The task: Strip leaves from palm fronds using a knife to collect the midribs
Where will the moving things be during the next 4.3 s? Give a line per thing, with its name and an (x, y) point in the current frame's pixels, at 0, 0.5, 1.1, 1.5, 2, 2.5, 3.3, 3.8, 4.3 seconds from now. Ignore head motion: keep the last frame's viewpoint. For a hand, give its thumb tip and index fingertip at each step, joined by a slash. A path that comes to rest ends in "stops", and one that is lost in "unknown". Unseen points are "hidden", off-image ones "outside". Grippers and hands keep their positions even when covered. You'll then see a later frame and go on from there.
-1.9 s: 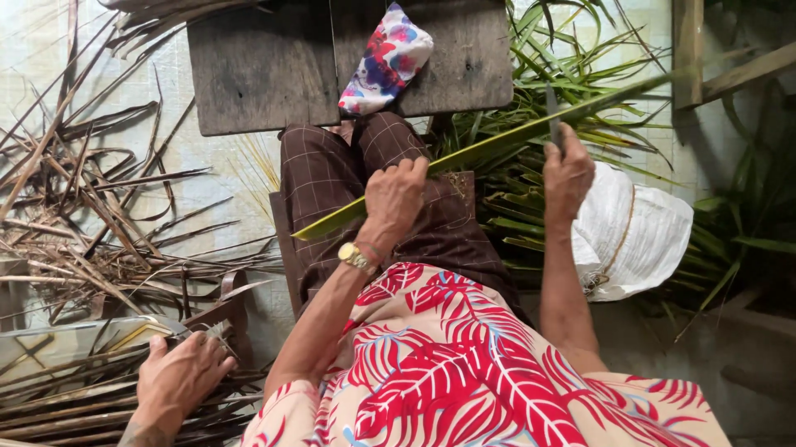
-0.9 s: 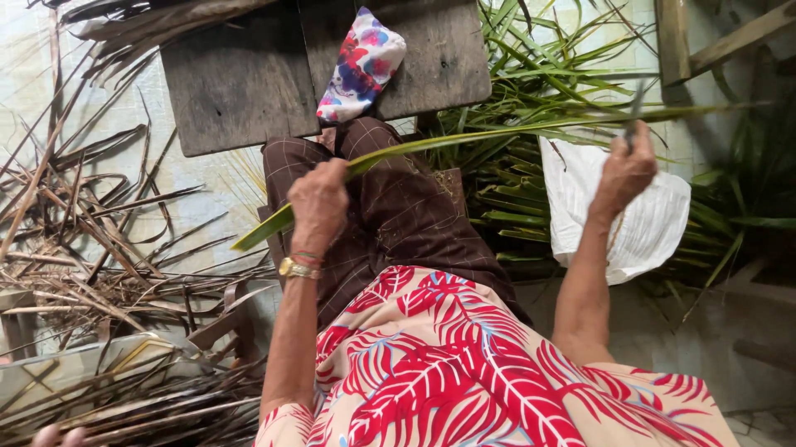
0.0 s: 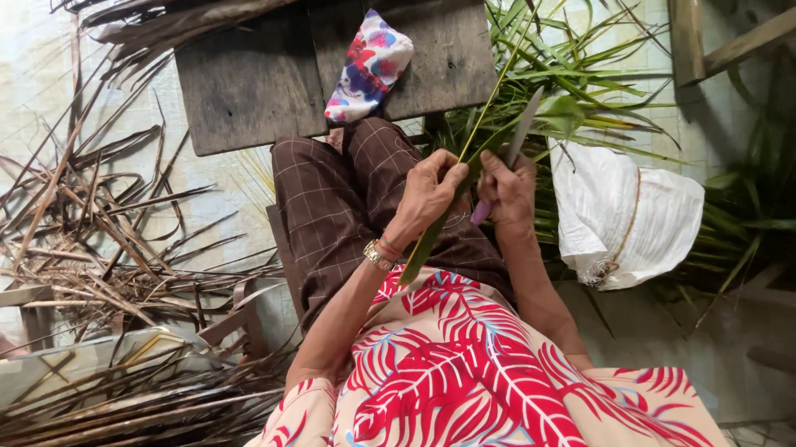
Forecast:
knife with purple handle: (510, 155) (520, 156) (528, 157) (484, 190) (518, 185) (457, 209) (440, 205) stops
green palm leaflet with thin midrib: (479, 124) (372, 95) (445, 105) (472, 140) (512, 148) (484, 126) (484, 129) (492, 132) (499, 133)
left hand: (465, 164)/(463, 169) (472, 188)/(476, 189) (453, 174)/(451, 180) (464, 192)/(459, 189) (461, 211)/(464, 211) (437, 190)/(438, 184) (429, 193)/(427, 190) stops
right hand: (484, 148)/(486, 174) (498, 144)/(503, 156) (523, 155)/(519, 159) (477, 187)/(472, 173) (509, 152)/(500, 145) (447, 194)/(440, 181) (433, 189)/(430, 184) stops

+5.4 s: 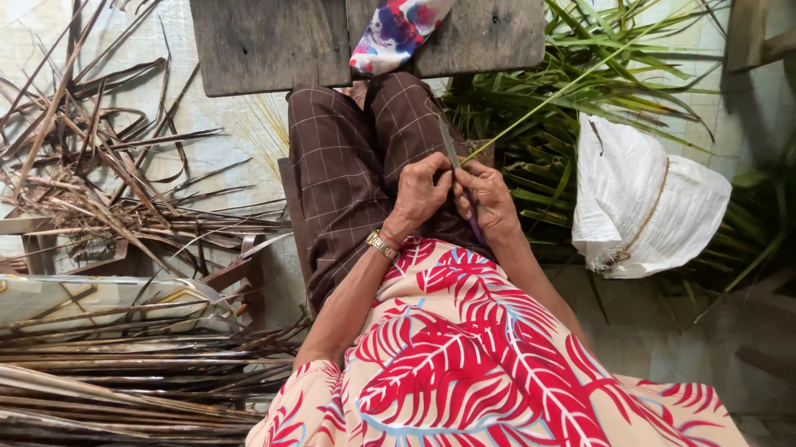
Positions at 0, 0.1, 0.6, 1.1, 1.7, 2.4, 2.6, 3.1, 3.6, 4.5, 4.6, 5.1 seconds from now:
knife with purple handle: (459, 178) (457, 178) (455, 181) (464, 174) (454, 177) (466, 172) (465, 171) (450, 179) (467, 167) (472, 168) (470, 167) (460, 172)
green palm leaflet with thin midrib: (541, 108) (541, 105) (538, 107) (532, 111) (534, 118) (512, 138) (514, 133) (494, 137) (469, 156) (455, 169) (452, 168) (446, 171)
left hand: (450, 174)/(452, 170) (447, 174)/(449, 171) (441, 180)/(443, 176) (433, 186)/(434, 185) (443, 178)/(441, 176) (384, 213)/(381, 210) (387, 213)/(386, 208) (432, 185)/(430, 190) (388, 213)/(388, 216) (382, 213)/(383, 219) (378, 212)/(380, 218) (439, 180)/(438, 183)
right hand: (455, 169)/(452, 164) (452, 170)/(450, 164) (447, 173)/(444, 168) (459, 164)/(457, 165) (448, 171)/(448, 170) (459, 164)/(455, 164) (455, 161)/(454, 165) (444, 174)/(443, 171) (460, 157)/(460, 162) (466, 158)/(469, 162) (463, 157)/(468, 162) (455, 167)/(461, 171)

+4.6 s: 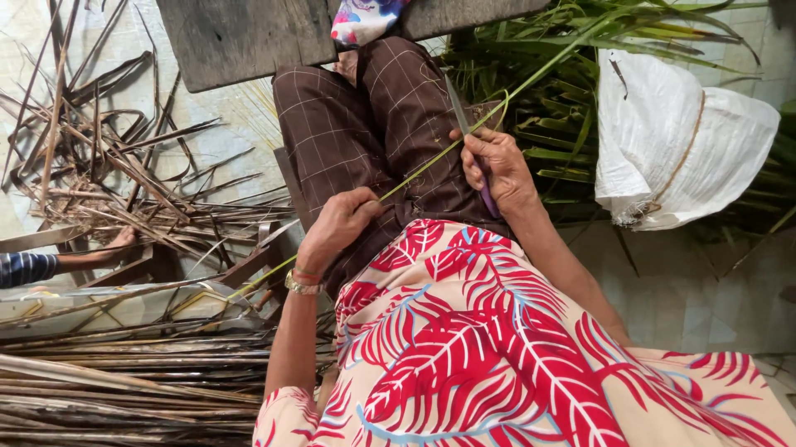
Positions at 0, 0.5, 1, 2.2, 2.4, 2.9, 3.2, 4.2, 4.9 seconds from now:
knife with purple handle: (470, 144) (460, 150) (472, 147) (510, 128) (554, 126) (521, 134) (623, 110) (474, 122) (448, 152)
green palm leaflet with thin midrib: (450, 148) (445, 151) (425, 171) (420, 199) (421, 198) (436, 169) (479, 139) (508, 69) (505, 41)
left hand: (377, 204)/(380, 210) (438, 163)/(437, 165) (393, 202)/(392, 204) (422, 202)/(421, 212) (419, 205)/(420, 217) (504, 131)/(499, 128) (429, 163)/(429, 164) (417, 160)/(420, 155) (436, 131)/(440, 132)
right hand: (462, 134)/(468, 138) (454, 145)/(461, 150) (466, 138)/(467, 142) (512, 119)/(498, 115) (562, 104)/(549, 96) (521, 143)/(510, 108) (637, 67)/(628, 63) (463, 112)/(456, 105) (444, 155)/(436, 127)

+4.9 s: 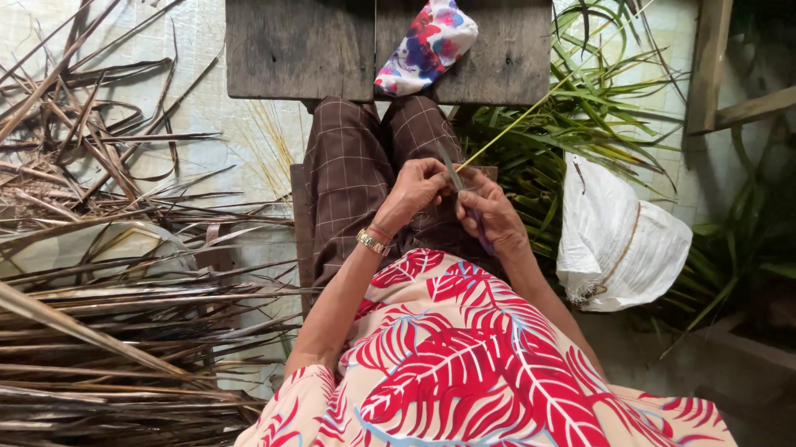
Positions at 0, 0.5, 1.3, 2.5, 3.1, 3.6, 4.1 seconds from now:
green palm leaflet with thin midrib: (522, 117) (517, 113) (515, 123) (514, 133) (456, 188) (449, 188) (426, 214)
left hand: (451, 175)/(454, 177) (449, 178)/(453, 179) (446, 189)/(449, 189) (447, 191)/(446, 193) (400, 228)/(397, 228) (450, 188)/(451, 187) (418, 220)/(417, 218)
right hand: (458, 194)/(454, 170) (457, 186)/(452, 167) (460, 183)/(457, 179) (466, 181)/(460, 179) (472, 179)/(462, 175) stops

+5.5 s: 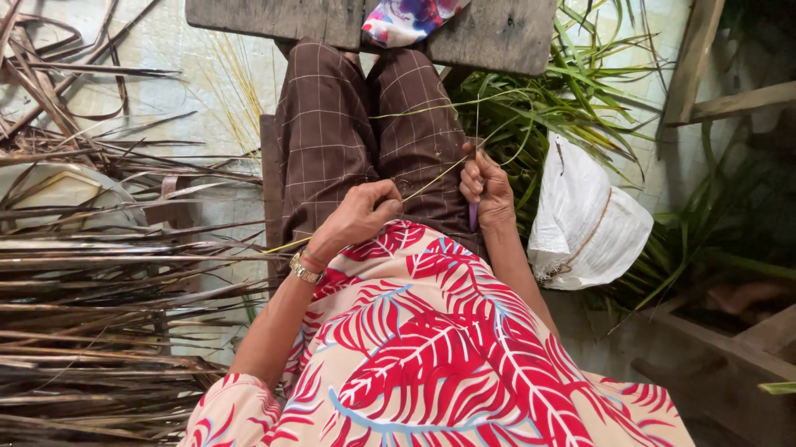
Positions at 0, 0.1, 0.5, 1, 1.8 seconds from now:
knife with purple handle: (475, 161) (480, 161) (489, 158) (514, 158) (516, 162)
green palm leaflet with thin midrib: (392, 207) (391, 207) (363, 204) (340, 195) (393, 117)
left hand: (397, 206)/(399, 208) (392, 208)/(395, 212) (367, 204)/(369, 209) (342, 197)/(342, 206) (378, 133)/(379, 140)
right hand: (476, 152)/(464, 145) (481, 152)/(469, 145) (494, 150)/(481, 140) (519, 146)/(508, 135) (511, 155)/(508, 140)

